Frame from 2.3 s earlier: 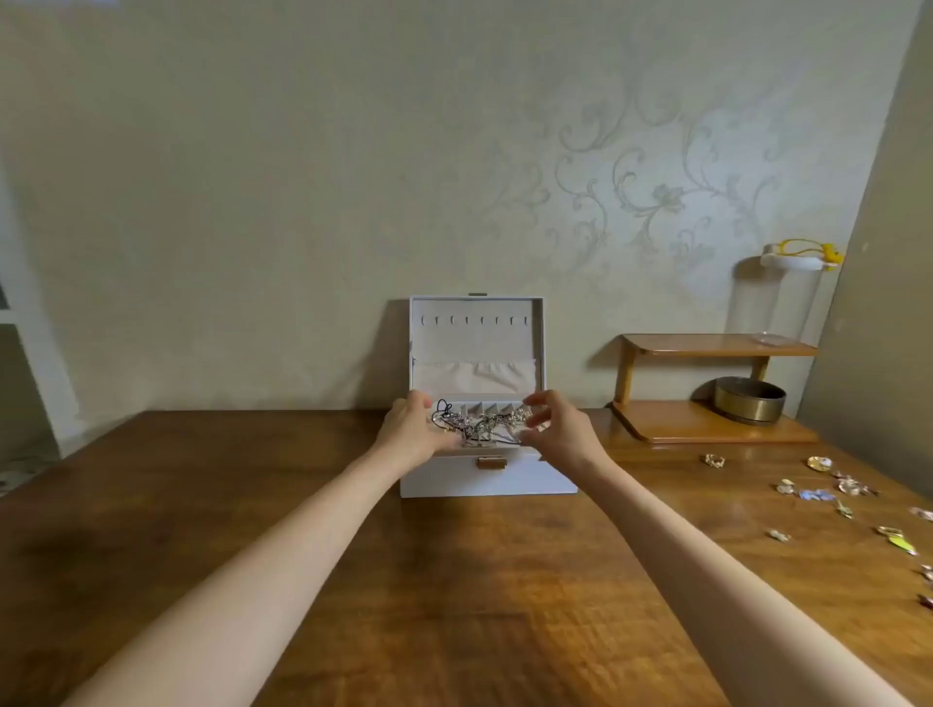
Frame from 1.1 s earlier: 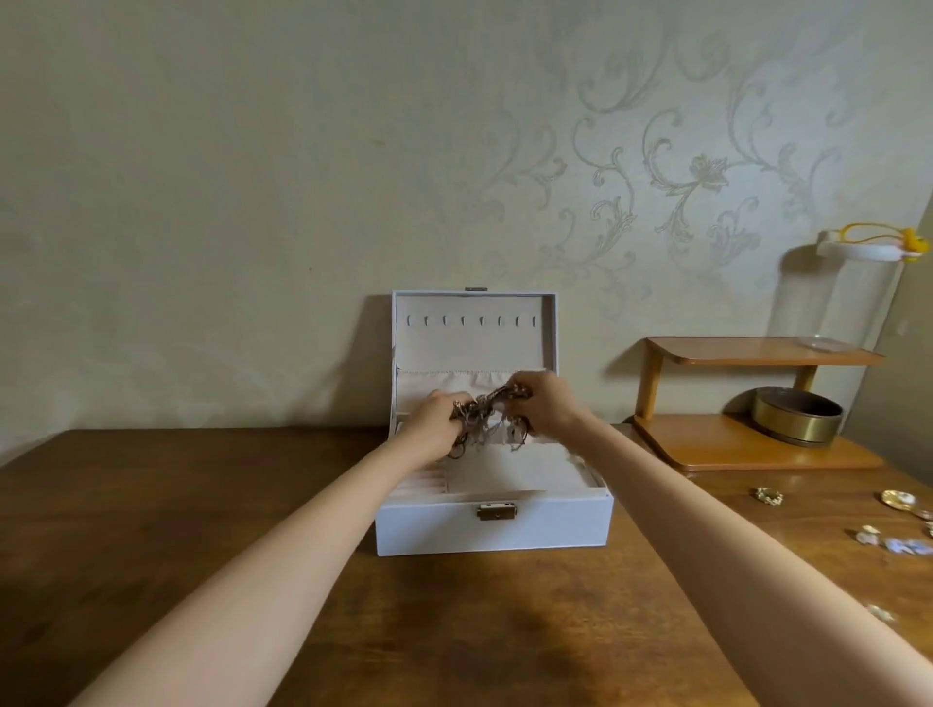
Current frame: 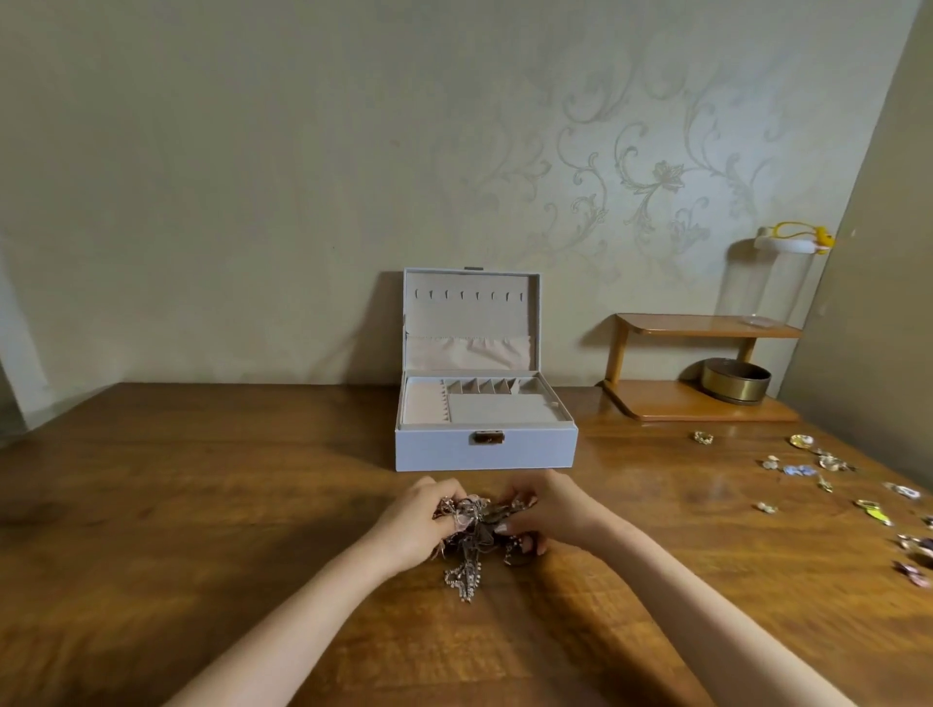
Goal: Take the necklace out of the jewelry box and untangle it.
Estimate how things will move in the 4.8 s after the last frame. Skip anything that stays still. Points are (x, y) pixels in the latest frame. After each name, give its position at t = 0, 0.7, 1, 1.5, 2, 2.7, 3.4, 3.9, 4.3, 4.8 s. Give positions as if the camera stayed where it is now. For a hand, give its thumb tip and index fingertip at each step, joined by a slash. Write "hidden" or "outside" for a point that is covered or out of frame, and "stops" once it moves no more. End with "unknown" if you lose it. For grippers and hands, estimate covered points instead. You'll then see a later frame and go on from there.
tangled bunch of necklaces: (481, 532) (482, 548) (482, 548) (482, 548) (482, 548) (480, 553) (481, 563) (473, 560) (455, 569) (469, 573)
left hand: (466, 513)/(471, 506) (466, 400)/(470, 393) (473, 404)/(469, 388) (473, 405)/(471, 390) (459, 472)/(452, 466) (460, 585)/(459, 544) (467, 615)/(460, 584) (456, 569)/(460, 527) (462, 588)/(444, 522) (447, 622)/(443, 565)
right hand: (502, 532)/(499, 515) (509, 379)/(530, 389) (517, 389)/(528, 389) (526, 391)/(533, 386) (498, 486)/(497, 483) (520, 560)/(511, 536) (518, 517)/(513, 514) (513, 582)/(490, 513) (489, 575)/(460, 571) (506, 569)/(482, 543)

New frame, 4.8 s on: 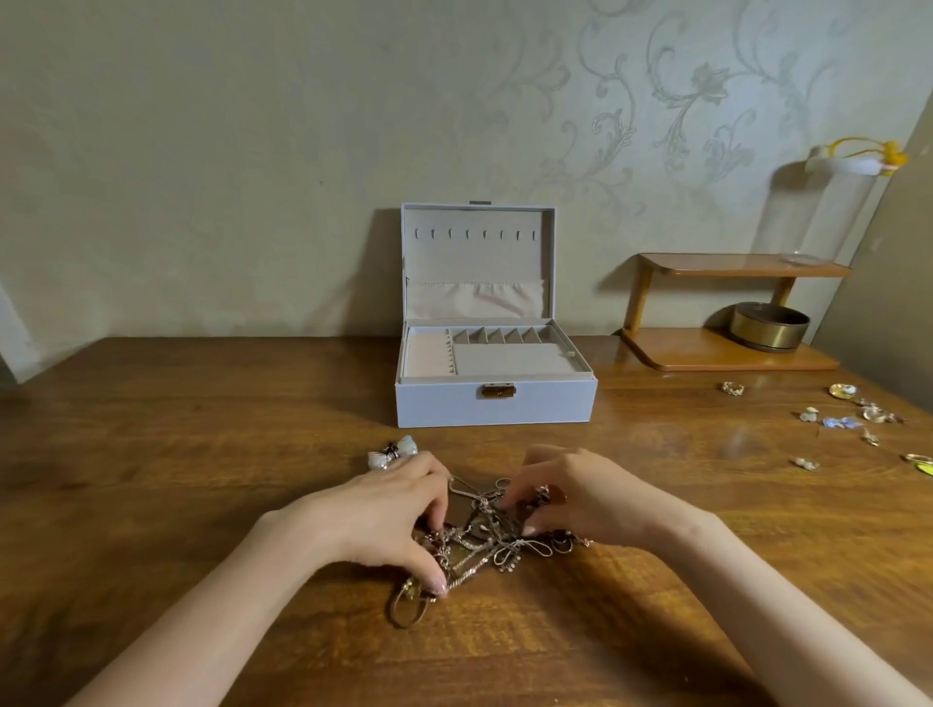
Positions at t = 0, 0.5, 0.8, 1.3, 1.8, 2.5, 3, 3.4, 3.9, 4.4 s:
tangled bunch of necklaces: (478, 532) (468, 532) (470, 528) (467, 532) (475, 546) (460, 564) (461, 570) (464, 575) (466, 567) (465, 566)
pearl bead necklace: hidden (555, 509) (552, 509) (517, 506) (528, 458) (519, 470) (518, 483) (521, 480) (527, 497) (535, 454)
left hand: (454, 586)/(449, 527) (444, 600)/(445, 507) (443, 618)/(441, 518) (504, 528)/(521, 506) (509, 558)/(500, 526) (495, 479)/(497, 473) (491, 478)/(498, 482) (509, 509)/(504, 473) (488, 474)/(501, 484) (488, 488)/(493, 501)
right hand: (518, 529)/(492, 502) (535, 552)/(492, 471) (564, 515)/(544, 508) (531, 513)/(535, 498) (534, 437)/(551, 433) (520, 455)/(515, 442) (534, 465)/(512, 452) (521, 477)/(510, 460) (524, 495)/(515, 476) (537, 424)/(548, 437)

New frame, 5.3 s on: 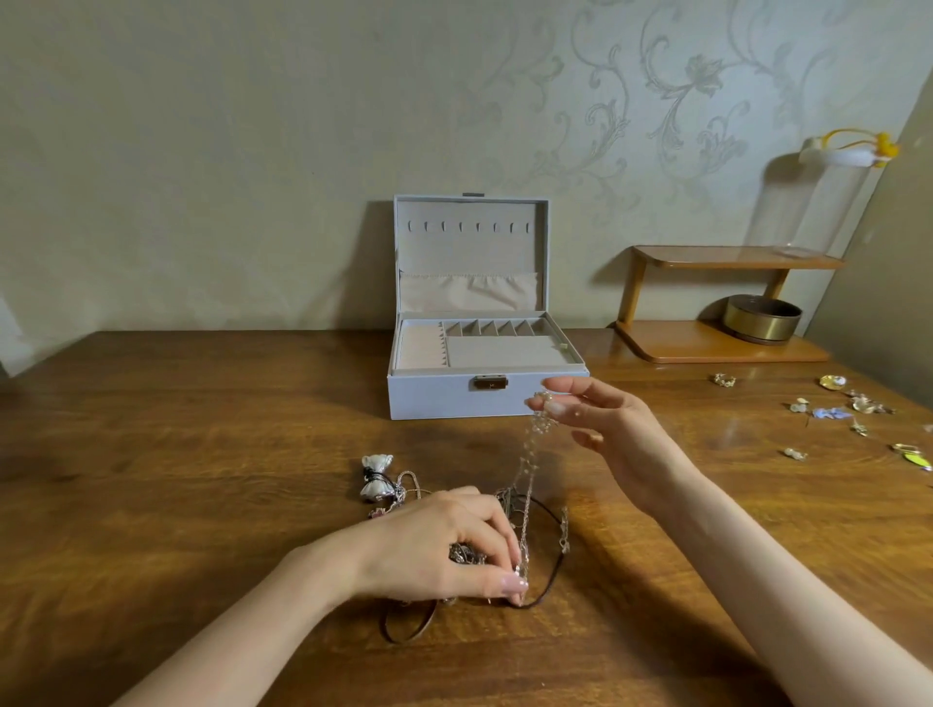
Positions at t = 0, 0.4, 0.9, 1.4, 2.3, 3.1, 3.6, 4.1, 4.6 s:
tangled bunch of necklaces: (459, 557) (457, 590) (445, 586) stops
pearl bead necklace: (535, 437) (552, 425) (534, 449) (511, 454) (509, 459) (523, 462) (517, 481) (512, 472) (508, 458)
left hand: (528, 586)/(524, 598) (521, 579)/(525, 578) (508, 491)/(498, 461) (498, 478)/(508, 477) (491, 452)/(497, 467) (489, 485)/(495, 464) (493, 470)/(496, 475) (480, 449)/(482, 459) (493, 457)/(490, 465)
right hand: (546, 409)/(540, 387) (562, 400)/(556, 382) (532, 414)/(525, 401) (525, 428)/(514, 405) (522, 445)/(514, 414) (543, 416)/(529, 399) (528, 427)/(516, 420) (510, 467)/(507, 458) (512, 439)/(509, 450)

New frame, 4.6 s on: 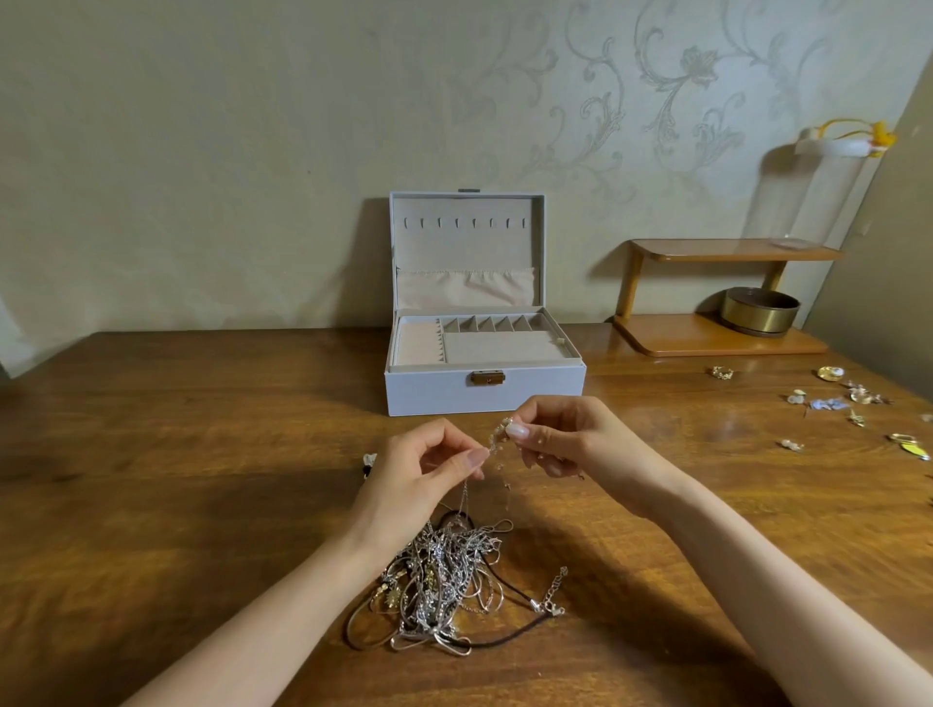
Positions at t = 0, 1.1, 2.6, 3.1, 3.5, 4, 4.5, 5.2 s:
pearl bead necklace: (504, 452) (505, 455) (505, 457) (505, 461) (515, 461) (525, 465) (518, 459) (506, 449)
right hand: (507, 433)/(505, 445) (504, 428)/(510, 455) (503, 444)/(504, 457) (505, 450)/(504, 453) (503, 435)/(507, 450) (500, 429)/(510, 446) (506, 424)/(534, 434) (515, 438)/(498, 424)

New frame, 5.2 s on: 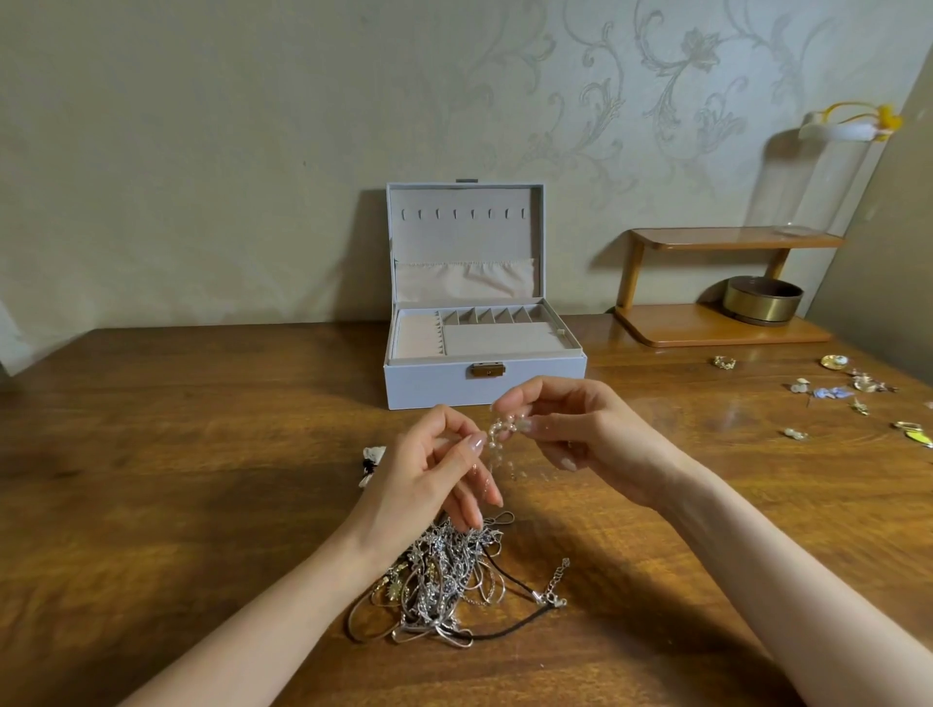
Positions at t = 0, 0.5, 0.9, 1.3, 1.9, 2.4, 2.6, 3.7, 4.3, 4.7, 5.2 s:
tangled bunch of necklaces: (443, 571) (443, 571) (443, 571) (443, 571) (440, 592) (451, 645) stops
pearl bead necklace: (506, 440) (510, 446) (523, 444) (538, 434) (532, 439) (492, 473) (504, 462) (485, 434) (476, 441) (480, 430) (470, 438)
left hand: (483, 437)/(484, 445) (499, 456)/(496, 464) (482, 442)/(489, 444) (494, 452)/(491, 460) (504, 546)/(476, 517) (504, 466)/(497, 435) (486, 447)/(489, 451) (460, 440)/(466, 426) (410, 397)/(426, 399) (403, 412)/(408, 415) (414, 418)/(398, 413)
right hand: (514, 430)/(498, 415) (509, 430)/(503, 414) (519, 408)/(510, 407) (525, 407)/(516, 402) (525, 422)/(514, 399) (501, 437)/(494, 418) (499, 428)/(494, 414) (506, 421)/(510, 428) (535, 411)/(533, 388) (553, 413)/(553, 399) (531, 418)/(541, 403)

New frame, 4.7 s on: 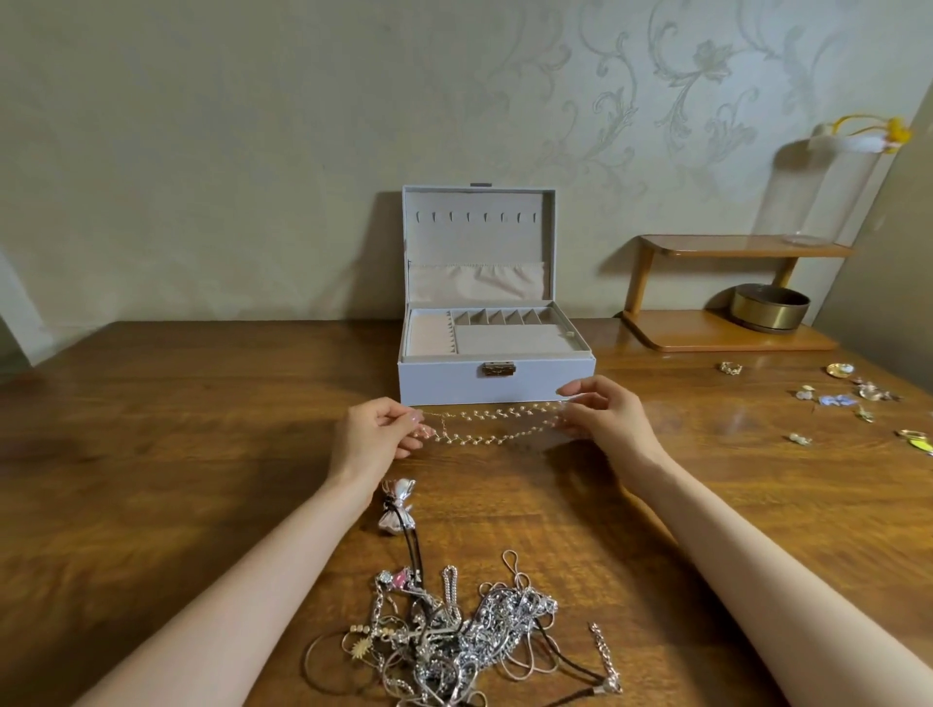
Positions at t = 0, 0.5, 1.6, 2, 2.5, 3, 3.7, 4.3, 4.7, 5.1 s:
tangled bunch of necklaces: (461, 633) (461, 633) (463, 617) (456, 614) (454, 618) (441, 628) (434, 613) (439, 584) (441, 574) (436, 570)
pearl bead necklace: (491, 426) (481, 434) (474, 437) stops
left hand: (416, 408)/(420, 411) (426, 414)/(410, 409) (433, 490)/(419, 458) (448, 498)/(431, 458) (437, 656)/(451, 568) (423, 648)/(416, 540) (517, 572)/(515, 555) (479, 482)/(479, 519) (501, 516)/(485, 521) (489, 503)/(477, 530)
right hand: (561, 412)/(562, 399) (540, 417)/(550, 403) (498, 550)/(497, 522) (500, 584)/(500, 537) (522, 579)/(524, 536) (560, 540)/(540, 515) (501, 501)/(510, 488) (502, 492)/(497, 475) (500, 450)/(496, 439) (501, 485)/(476, 466)

